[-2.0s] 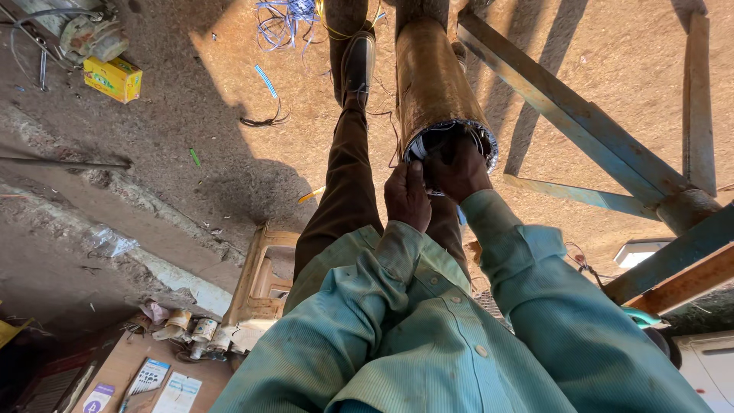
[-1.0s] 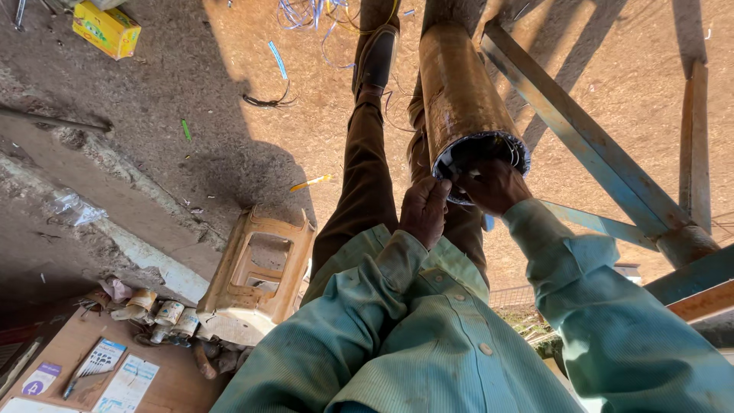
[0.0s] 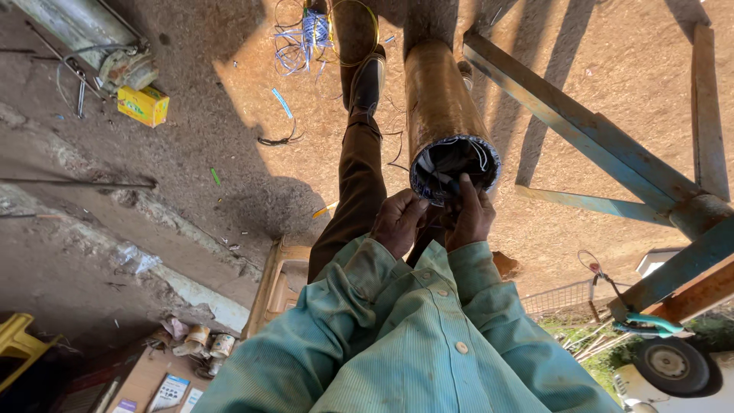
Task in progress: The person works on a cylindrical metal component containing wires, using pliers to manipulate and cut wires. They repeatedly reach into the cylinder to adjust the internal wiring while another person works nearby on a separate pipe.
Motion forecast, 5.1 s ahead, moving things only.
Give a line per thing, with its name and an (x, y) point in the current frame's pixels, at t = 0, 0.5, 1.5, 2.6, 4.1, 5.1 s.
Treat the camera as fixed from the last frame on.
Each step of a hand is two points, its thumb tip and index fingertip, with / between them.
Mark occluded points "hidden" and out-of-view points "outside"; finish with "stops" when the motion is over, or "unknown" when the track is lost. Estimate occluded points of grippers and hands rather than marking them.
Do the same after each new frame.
cylindrical metal motor housing with wiring: (447, 124) (450, 127) (451, 117) (448, 114) (430, 107) (454, 116)
piece of thin blue string: hidden hidden hidden (396, 194) (380, 192) (402, 198)
left hand: (427, 200)/(421, 215) (419, 221)/(423, 216) (444, 182)/(430, 178) (429, 148)/(426, 155) (420, 143)/(415, 142) (425, 160)/(429, 152)
right hand: (466, 178)/(464, 189) (422, 206)/(426, 205) (417, 198)/(418, 200) (410, 195)/(409, 186) (388, 206)/(376, 199) (452, 194)/(429, 204)

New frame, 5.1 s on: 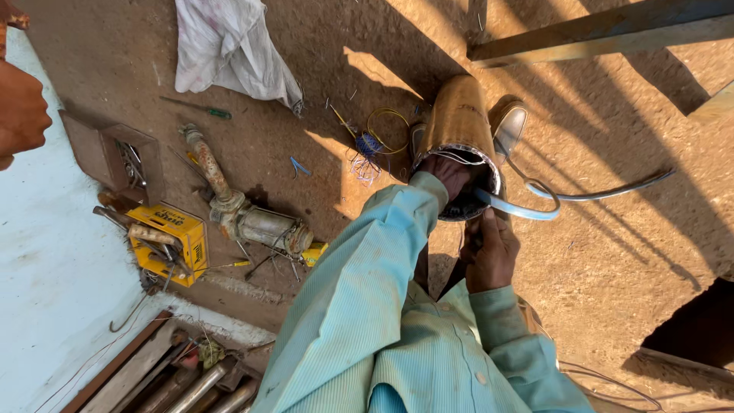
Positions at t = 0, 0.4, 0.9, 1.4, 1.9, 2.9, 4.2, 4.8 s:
cylindrical metal motor housing with wiring: (459, 140) (458, 139) (461, 143) (463, 144) (464, 139) (460, 138) (446, 144) (443, 140)
left hand: (471, 187)/(480, 175) (465, 177)/(468, 175) (451, 191)/(450, 189) (472, 191)/(466, 192) (479, 207)/(477, 201) (466, 188)/(470, 187) (441, 182)/(441, 174) (448, 185)/(440, 192)
right hand: (496, 204)/(479, 226) (497, 221)/(481, 241) (506, 221)/(488, 237) (499, 225)/(477, 233) (505, 199)/(487, 213) (486, 217)/(466, 235) (479, 237)/(461, 256) (479, 233)/(460, 251)

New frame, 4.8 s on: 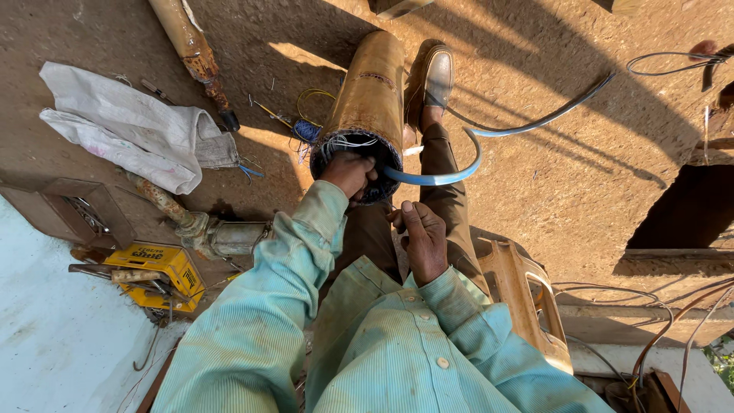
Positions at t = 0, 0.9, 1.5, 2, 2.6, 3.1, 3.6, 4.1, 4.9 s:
cylindrical metal motor housing with wiring: (365, 109) (364, 112) (375, 111) (366, 114) (361, 120) (361, 120) (367, 118) (370, 113) (333, 126)
teal-handled cutting pliers: outside outside outside outside outside (552, 234) (398, 243) (435, 202) (450, 177)
piece of thin blue string: (392, 208) (391, 212) (408, 209) (412, 216) hidden hidden hidden hidden hidden
left hand: (375, 157)/(371, 166) (375, 141)/(371, 133) (349, 176)/(348, 173) (373, 156)/(372, 155) outside (546, 271)/(533, 226) (427, 258)/(436, 254) (459, 217)/(477, 215) (445, 170)/(471, 168)
right hand: (408, 203)/(397, 224) (408, 207)/(400, 232) (435, 226)/(433, 238) (442, 244)/(443, 243) (497, 235)/(491, 223) (592, 184)/(556, 194) (406, 150)/(380, 135) (431, 141)/(432, 139) (405, 140)/(420, 137)

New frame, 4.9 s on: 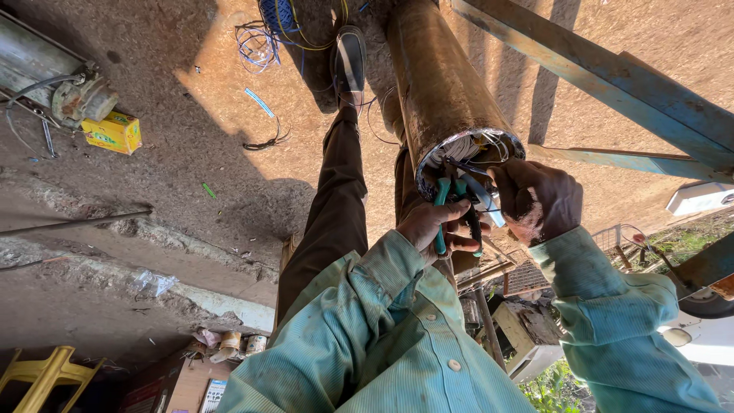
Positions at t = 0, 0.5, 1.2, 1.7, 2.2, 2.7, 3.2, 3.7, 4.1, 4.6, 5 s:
cylindrical metal motor housing with wiring: (450, 103) (451, 94) (450, 99) (449, 104) (449, 104) (449, 104) (445, 115) (446, 104) (440, 98) (441, 114) (447, 122)
teal-handled cutting pliers: (455, 206) (445, 196) (446, 215) (464, 207) (730, 193) (720, 185) hidden hidden hidden hidden hidden
piece of thin blue string: hidden hidden hidden hidden hidden (479, 233) (350, 155) (369, 124) (385, 100) (403, 71) (322, 63)
left hand: (464, 201)/(476, 211) (451, 186)/(469, 193) (467, 225)/(457, 251) (470, 235)/(465, 197) (709, 205)/outside (477, 297)/(475, 278) (364, 192)/(360, 187) (423, 113)/(422, 87) (412, 104)/(409, 88) (406, 106)/(396, 97) (320, 49)/(316, 48)
right hand: (492, 171)/(500, 177) (475, 182)/(473, 186) (509, 176)/(493, 189) (434, 270)/(425, 266) (428, 261)/(411, 268) (487, 264)/(470, 241) (448, 177)/(442, 158) (452, 88)/(451, 93) (433, 85)/(437, 98) (456, 164)/(451, 157) (473, 184)/(478, 169)

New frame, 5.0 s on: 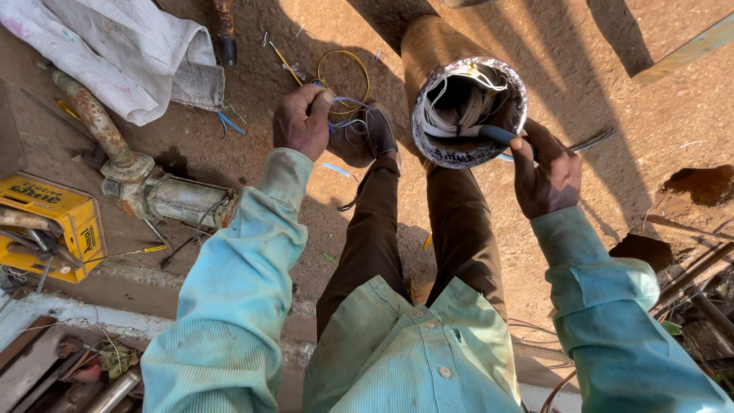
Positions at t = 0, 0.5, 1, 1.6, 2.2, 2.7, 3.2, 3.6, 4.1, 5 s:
cylindrical metal motor housing with wiring: (459, 92) (455, 93) (463, 86) (473, 100) (473, 77) (484, 80) (486, 91) (475, 89) (462, 84) (453, 87)
piece of thin blue string: (344, 108) (303, 107) (303, 107) hidden hidden hidden hidden hidden hidden hidden
left hand: (327, 95)/(329, 97) (409, 106)/(391, 80) (446, 98)/(458, 57) (440, 68)/(470, 26) (440, 58)/(475, 18) (465, 79)/(474, 76) (476, 77)/(479, 69) (451, 76)/(459, 57) (439, 68)/(454, 51) (434, 85)/(447, 54)
right hand: (510, 133)/(516, 118) (483, 184)/(484, 154) (505, 120)/(496, 65) (514, 81)/(522, 37) (503, 86)/(512, 60) (522, 95)/(517, 68) (518, 106)/(512, 76) (495, 105)/(495, 72) (484, 94)/(478, 45) (470, 84)/(465, 60)

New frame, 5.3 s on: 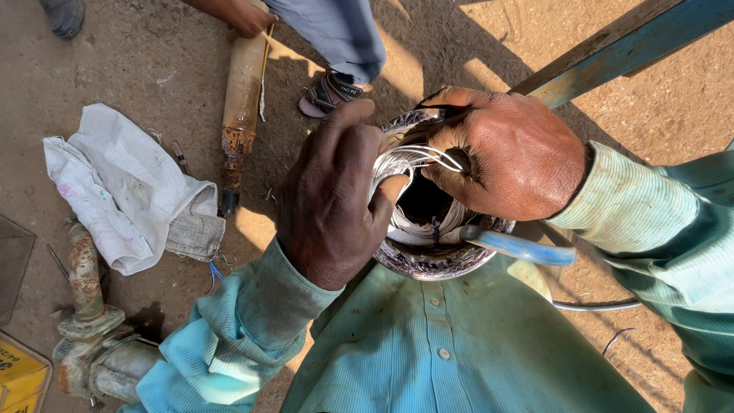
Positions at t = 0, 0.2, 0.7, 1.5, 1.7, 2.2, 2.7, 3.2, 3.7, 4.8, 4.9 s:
cylindrical metal motor housing with wiring: (434, 197) (427, 194) (418, 191) (414, 194) (414, 192) (425, 187) (429, 189) (427, 194) (433, 191) (434, 199) (433, 200)
left hand: (400, 184)/(382, 137) (397, 187)/(381, 165) (411, 188)/(356, 73) (397, 177)/(350, 136) (401, 173)/(352, 135) (406, 171)/(358, 121) (399, 176)/(363, 131) (388, 169)/(364, 128) (388, 165)/(366, 133) (376, 210)/(383, 180) (375, 205)/(386, 179)
right hand: (439, 179)/(422, 152) (437, 176)/(422, 149) (427, 170)/(407, 142) (419, 167)/(408, 148) (420, 164)/(403, 148) (417, 162)/(369, 139) (421, 158)/(378, 135) (420, 158)/(380, 134) (421, 162)/(383, 137) (432, 162)/(406, 150) (427, 163)/(409, 150)

